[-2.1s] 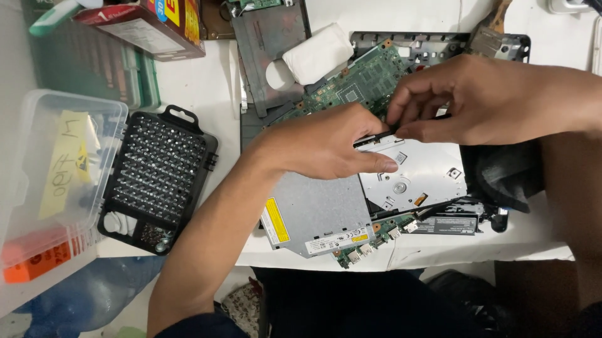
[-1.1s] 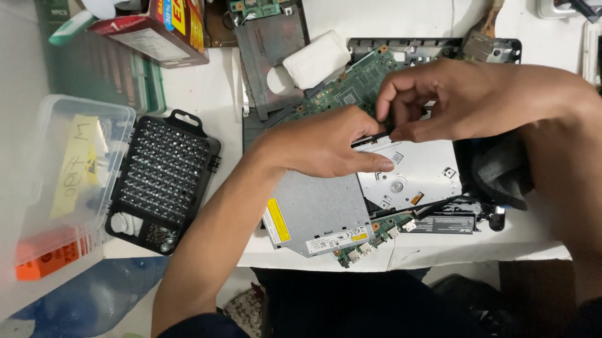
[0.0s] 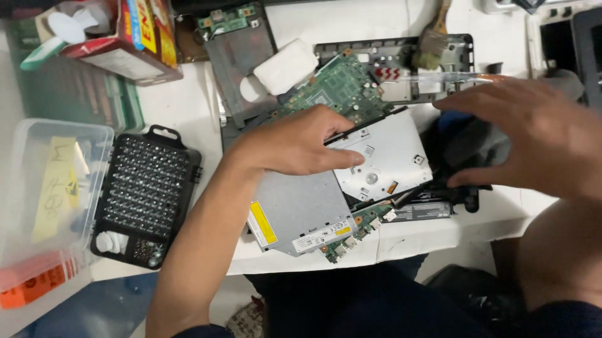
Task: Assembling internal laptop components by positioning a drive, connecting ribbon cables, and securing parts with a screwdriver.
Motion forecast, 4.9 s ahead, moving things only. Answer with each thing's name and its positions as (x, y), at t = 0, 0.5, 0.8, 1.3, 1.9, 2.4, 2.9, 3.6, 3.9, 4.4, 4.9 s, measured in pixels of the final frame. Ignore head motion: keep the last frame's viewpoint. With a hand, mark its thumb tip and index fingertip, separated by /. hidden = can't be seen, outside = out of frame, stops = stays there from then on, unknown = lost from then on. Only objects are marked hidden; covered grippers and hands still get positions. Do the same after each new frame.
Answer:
gray, black and blue cloth: (472, 146) (594, 142) (593, 150) (528, 131) stops
black and white screwdriver: hidden (514, 104) (514, 104) (514, 104) (526, 140) (553, 120) (443, 60) (435, 83) (437, 80) (438, 80) (435, 85)
clear and orange toothbrush: (437, 77) (437, 77) (437, 77) (437, 77) (450, 89) (445, 83) stops
left hand: (364, 158)/(320, 141) (368, 158)/(323, 137) (369, 156)/(325, 138) (367, 157)/(326, 146) (370, 161)/(332, 155) (368, 161)/(325, 143) (367, 162)/(335, 151) (368, 159)/(346, 160) (365, 159)/(344, 161) (366, 159)/(349, 163) (367, 159)/(354, 160)
right hand: (455, 178)/(438, 98) outside (567, 210)/(543, 208) (484, 122)/(517, 96) (526, 142)/(512, 115) (552, 135)/(539, 97) (423, 98)/(410, 63) (406, 119)/(405, 90) (413, 118)/(411, 81) (416, 118)/(418, 75) (408, 121)/(410, 84)

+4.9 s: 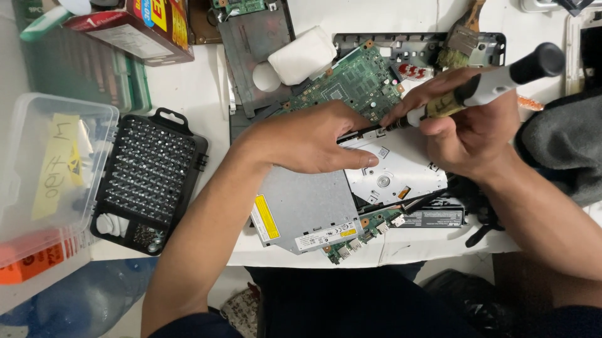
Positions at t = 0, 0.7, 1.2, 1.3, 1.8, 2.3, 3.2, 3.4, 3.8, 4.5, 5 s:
black and white screwdriver: (468, 93) (462, 91) (462, 91) (463, 90) (465, 88) (462, 92) (445, 97) (435, 107) (429, 93) (431, 112) (444, 122)
left hand: (379, 162)/(364, 162) (378, 162)/(373, 160) (377, 161)/(368, 161) (376, 161)/(364, 161) (376, 161)/(352, 164) (376, 161)/(374, 161) (377, 162)/(355, 164) (378, 164)/(371, 144) (379, 163)/(360, 134) (377, 161)/(357, 169) (377, 157)/(353, 163)
right hand: (428, 128)/(433, 87) (417, 129)/(429, 84) (416, 130)/(428, 79) (417, 128)/(427, 74) (426, 126)/(439, 84) (416, 130)/(433, 86) (392, 132)/(389, 116) (386, 154)/(423, 95) (400, 137)/(445, 50) (408, 129)/(438, 95) (411, 143)/(445, 98)

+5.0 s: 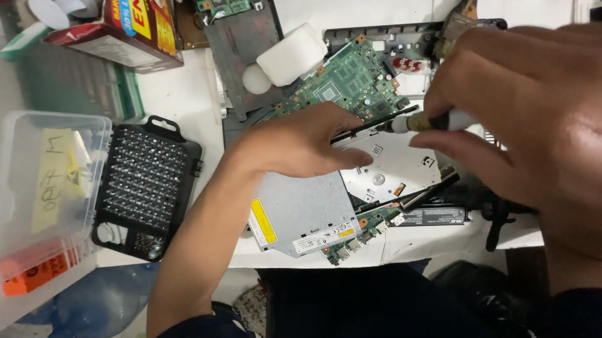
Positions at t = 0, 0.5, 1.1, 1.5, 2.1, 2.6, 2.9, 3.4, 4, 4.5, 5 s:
black and white screwdriver: (435, 120) (403, 130) (413, 119) (404, 129) (383, 139) (389, 137) (387, 134) (392, 131) (397, 131) (394, 134) (402, 129)
left hand: (371, 157)/(346, 164) (369, 162)/(330, 157) (373, 166)/(337, 162) (375, 165)/(340, 163) (376, 166)/(335, 161) (376, 169)/(338, 165) (377, 167)/(337, 159) (376, 167)/(341, 162) (377, 167)/(340, 164) (376, 166)/(335, 158) (376, 166)/(358, 151)
right hand: (402, 144)/(435, 95) (404, 134)/(411, 119) (415, 134)/(451, 97) (424, 118)/(472, 134) (403, 141)/(438, 141) (422, 133)/(434, 139) (408, 128)/(462, 143) (410, 144)/(442, 133) (438, 127)/(421, 125) (431, 123)/(448, 142) (446, 122)/(461, 136)

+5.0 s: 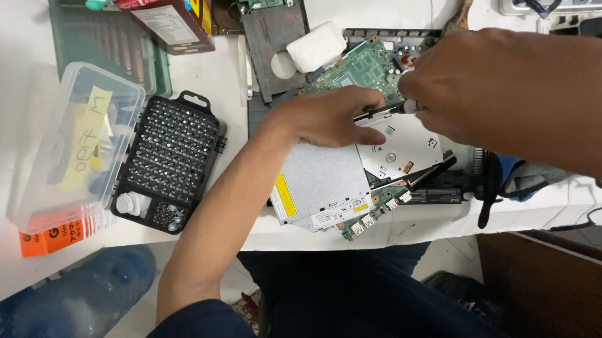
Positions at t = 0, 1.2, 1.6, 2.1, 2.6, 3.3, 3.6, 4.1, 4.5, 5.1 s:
right hand: (448, 99)/(461, 109) (438, 97)/(444, 104) (436, 102)/(428, 100) (425, 103)/(449, 108) (420, 103)/(462, 104) (436, 107)/(428, 103) (417, 114)/(454, 101) (432, 116)/(435, 101) (489, 90)/(485, 111) (437, 102)/(449, 108)

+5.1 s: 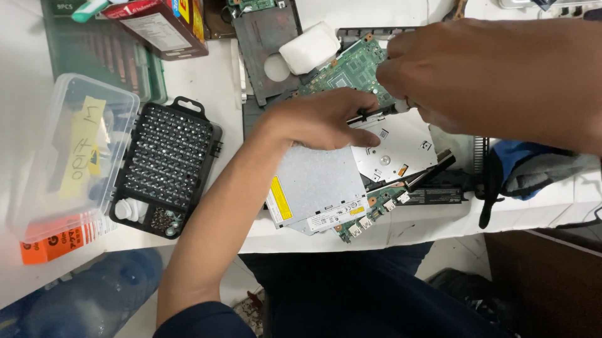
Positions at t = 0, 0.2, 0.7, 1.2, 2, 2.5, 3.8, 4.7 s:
black and white screwdriver: (404, 105) (401, 103) (399, 104) (401, 106) (390, 109) (392, 109) (401, 108) (403, 103)
right hand: (429, 98)/(440, 103) (449, 83)/(468, 100) (428, 99)/(477, 100) (418, 113)/(442, 103) (409, 101)/(458, 107) (410, 111)/(458, 111) (461, 79)/(470, 104) (416, 101)/(459, 98)

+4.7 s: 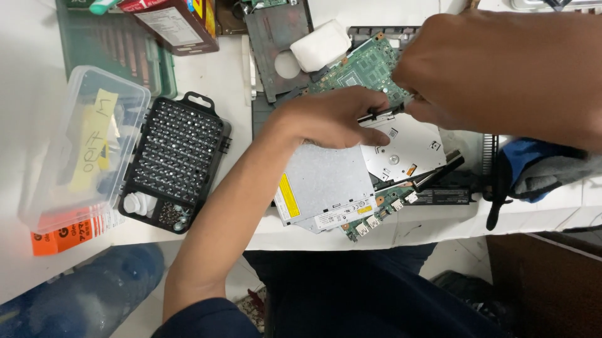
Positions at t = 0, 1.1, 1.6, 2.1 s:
black and white screwdriver: (410, 101) (415, 97) (484, 99) (465, 97)
left hand: (389, 142)/(368, 129) (389, 143)/(375, 133) (387, 146)/(385, 105) (386, 144)/(382, 108)
right hand: (423, 100)/(466, 97) (415, 108)/(462, 95) (462, 118)/(473, 90) (463, 102)/(454, 93)

